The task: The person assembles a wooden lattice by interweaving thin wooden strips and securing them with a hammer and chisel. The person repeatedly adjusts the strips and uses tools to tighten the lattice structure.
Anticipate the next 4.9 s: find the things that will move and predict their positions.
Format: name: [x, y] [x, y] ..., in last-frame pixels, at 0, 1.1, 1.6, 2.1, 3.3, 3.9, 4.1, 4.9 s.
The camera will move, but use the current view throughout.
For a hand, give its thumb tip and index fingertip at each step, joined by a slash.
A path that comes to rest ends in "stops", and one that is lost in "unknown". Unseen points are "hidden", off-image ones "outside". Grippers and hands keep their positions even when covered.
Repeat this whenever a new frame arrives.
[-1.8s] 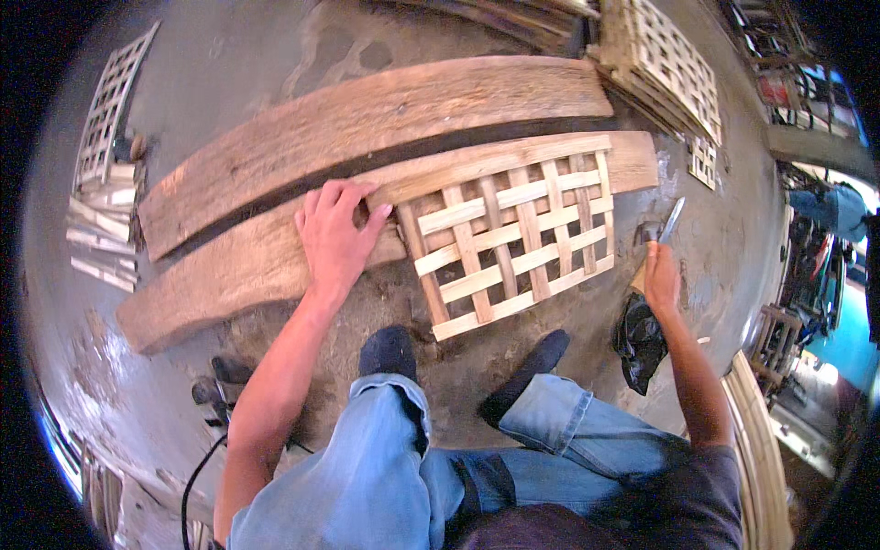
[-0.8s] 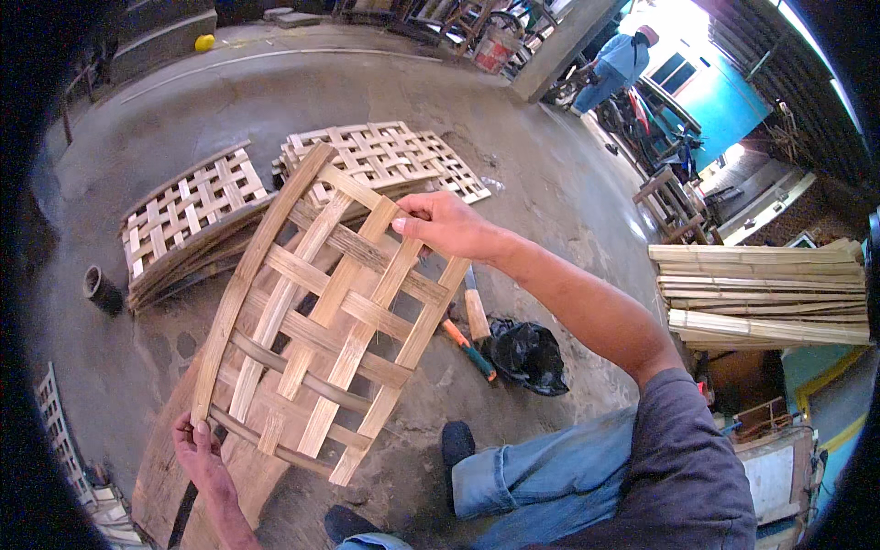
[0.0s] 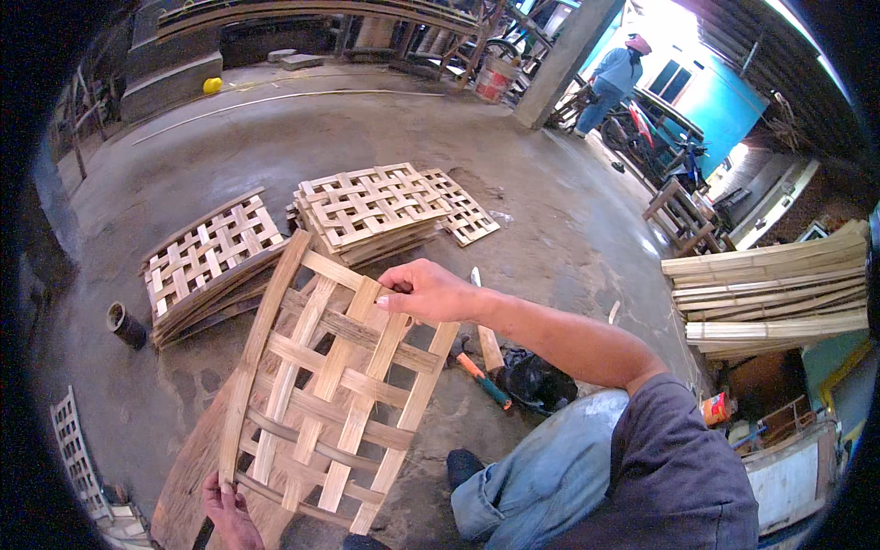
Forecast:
woven bamboo lattice panel: [337, 385] [330, 392] [332, 393] [329, 394] [331, 365] [257, 339] [251, 326] [310, 401]
left hand: [223, 483]/[215, 474] [226, 490]/[217, 480] [231, 487]/[225, 478] [230, 489]/[222, 478] [262, 483]/[260, 472] [238, 482]/[238, 470] [228, 476]/[241, 462] [262, 492]/[270, 483]
right hand: [380, 304]/[376, 300] [378, 315]/[374, 312] [384, 313]/[380, 312] [381, 314]/[377, 313] [387, 267]/[378, 253] [329, 290]/[297, 283] [326, 259]/[297, 260] [414, 378]/[405, 376]

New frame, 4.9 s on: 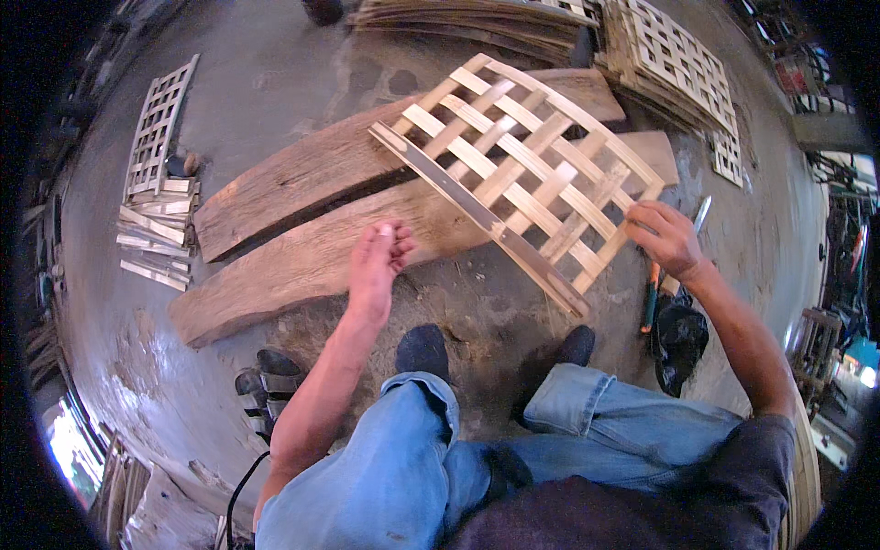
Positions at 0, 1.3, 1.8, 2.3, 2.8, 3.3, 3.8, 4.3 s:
woven bamboo lattice panel: [520, 172] [408, 126] [380, 154] [380, 152] [452, 121] [454, 140] [471, 138] [472, 121]
left hand: [383, 226]/[399, 221] [414, 206]/[410, 199] [436, 230]/[431, 218] [447, 252]/[440, 234] [415, 246]/[424, 211] [419, 264]/[412, 235] [418, 270]/[402, 238] [414, 269]/[396, 234]
right hand: [641, 239]/[636, 230] [547, 229]/[541, 219] [493, 222]/[488, 215] [477, 252]/[478, 239] [497, 219]/[492, 206] [474, 235]/[473, 224] [469, 252]/[470, 237] [467, 251]/[468, 234]

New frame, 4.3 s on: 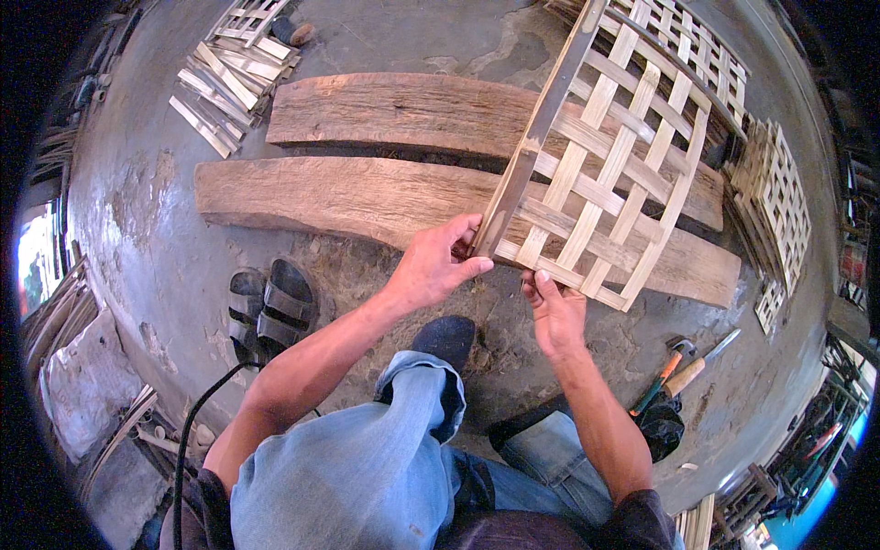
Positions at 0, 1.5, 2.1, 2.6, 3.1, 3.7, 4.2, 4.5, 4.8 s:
woven bamboo lattice panel: [605, 158] [580, 218] [572, 194] [569, 190] [569, 190] [576, 209] [592, 260] [587, 268] [556, 286]
left hand: [488, 265]/[486, 222] [468, 168]/[480, 153] [487, 93]/[486, 64] [216, 64]/[225, 43] [285, 125]/[291, 112] [489, 79]/[496, 59] [489, 142]/[490, 76] [491, 167]/[492, 95] [478, 165]/[495, 105]
right hand: [541, 273]/[548, 257] [694, 243]/[699, 236] [652, 274]/[651, 270] [696, 358]/[698, 346] [618, 401]/[616, 390] [633, 332]/[630, 333] [635, 369]/[635, 364] [632, 374]/[632, 371] [626, 384]/[623, 379]

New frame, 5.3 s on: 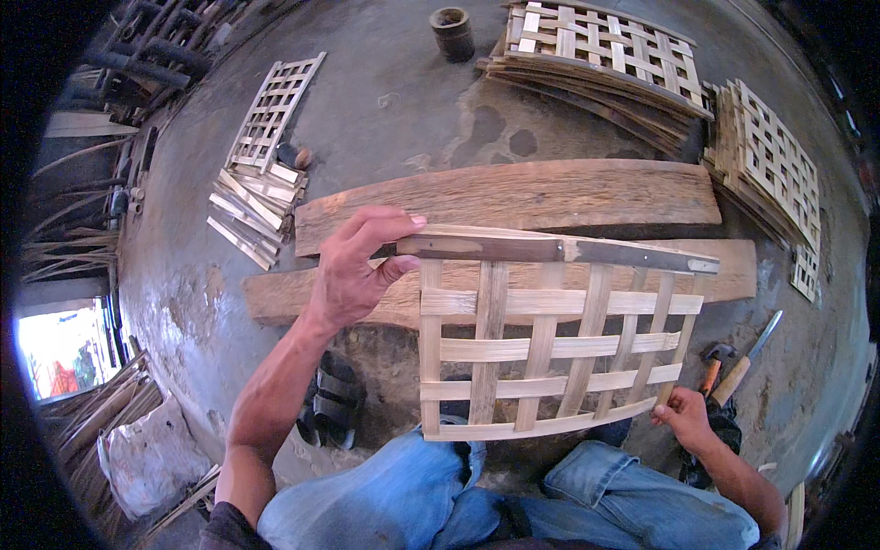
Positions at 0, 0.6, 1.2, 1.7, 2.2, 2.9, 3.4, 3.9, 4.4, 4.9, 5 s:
woven bamboo lattice panel: [553, 334] [570, 306] [564, 245] stops
long pale bamboo strip: hidden hidden hidden hidden [240, 232] [239, 252] [319, 235] [604, 174] [687, 187] [661, 191] [670, 191]
narrow bamboo strip: hidden hidden hidden hidden hidden hidden hidden [230, 205] [247, 196] [247, 199] [252, 192]
thin whitish bamboo strip: hidden hidden [237, 237] [237, 237] [230, 234] [221, 252] stops
left hand: [422, 264]/[418, 222] [437, 233]/[431, 202] [337, 187]/[328, 169] [260, 250]/[258, 248] [262, 257]/[254, 257] [260, 259]/[254, 260] [319, 236]/[315, 230] [413, 214]/[414, 207] [281, 229]/[275, 236] [263, 232]/[273, 238] [266, 226]/[282, 230]
right hand: [656, 409]/[655, 408] [665, 383]/[663, 383] [673, 359]/[674, 354] [681, 409]/[682, 402] [678, 410]/[678, 404] [672, 397]/[671, 392] [655, 374]/[652, 361] [642, 341]/[633, 341] [697, 341]/[687, 340] [684, 336]/[675, 335] [689, 336]/[681, 335]

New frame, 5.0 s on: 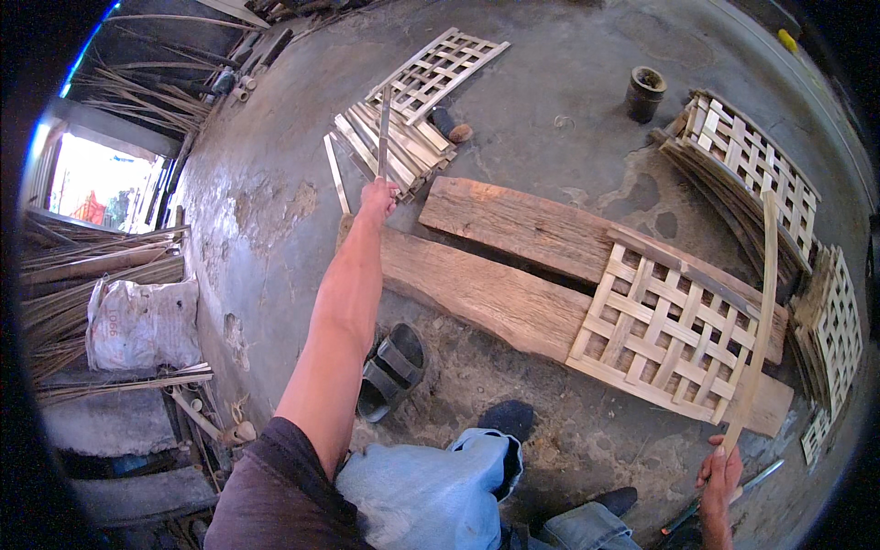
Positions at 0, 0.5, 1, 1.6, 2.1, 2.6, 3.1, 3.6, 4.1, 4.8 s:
long pale bamboo strip: [763, 323] [758, 341] [744, 341] [741, 343] [745, 327] [745, 339] [714, 345] [736, 341] stops
dark bamboo strip: hidden hidden hidden [414, 138] [397, 155] [427, 169] [410, 139] stops
thin whitish bamboo strip: [337, 173] [337, 173] [337, 173] [337, 173] [337, 173] [337, 173] [337, 173] [337, 173] [339, 172] [320, 167]
left hand: [380, 176]/[393, 187] [405, 170]/[399, 162] [426, 152]/[432, 133] [439, 146]/[428, 137] [408, 186]/[403, 177] [457, 211]/[449, 205] [346, 181]/[328, 176] [347, 214]/[325, 219] [353, 213]/[334, 216] [338, 196]/[326, 200]
right hand: [721, 446]/[713, 443] [718, 456]/[709, 454] [714, 453]/[705, 453] [710, 456]/[701, 458] [717, 442]/[709, 441] [715, 448]/[706, 446] [705, 455]/[698, 454] [713, 448]/[705, 448] [707, 451]/[700, 451] [714, 448]/[707, 447]

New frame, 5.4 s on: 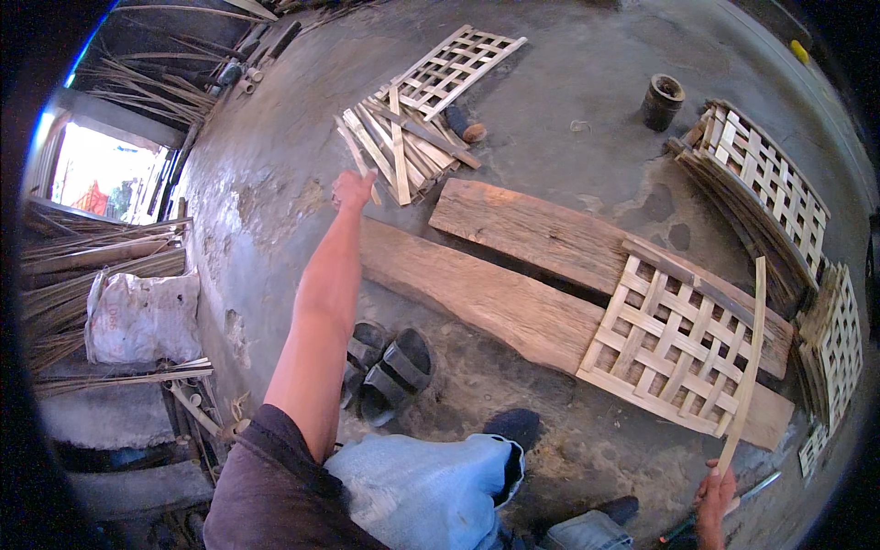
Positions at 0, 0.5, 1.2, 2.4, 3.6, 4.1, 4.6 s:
long pale bamboo strip: [751, 367] [751, 377] [744, 363] [623, 410] [610, 465] stops
wide pale bamboo strip: hidden [419, 149] [414, 168] [571, 190] [705, 407] [690, 463] [610, 428]
left hand: [368, 171]/[352, 178] [455, 164]/[426, 152] [427, 198]/[430, 193] [516, 274]/[531, 247] [603, 408]/[603, 412] [576, 457]/[589, 444] [625, 423]/[622, 397]
right hand: [718, 467]/[711, 465] [714, 479]/[707, 478] [714, 463]/[705, 462] [675, 473]/[681, 462] [660, 472]/[657, 461] [675, 463]/[660, 474] [633, 494]/[646, 489]

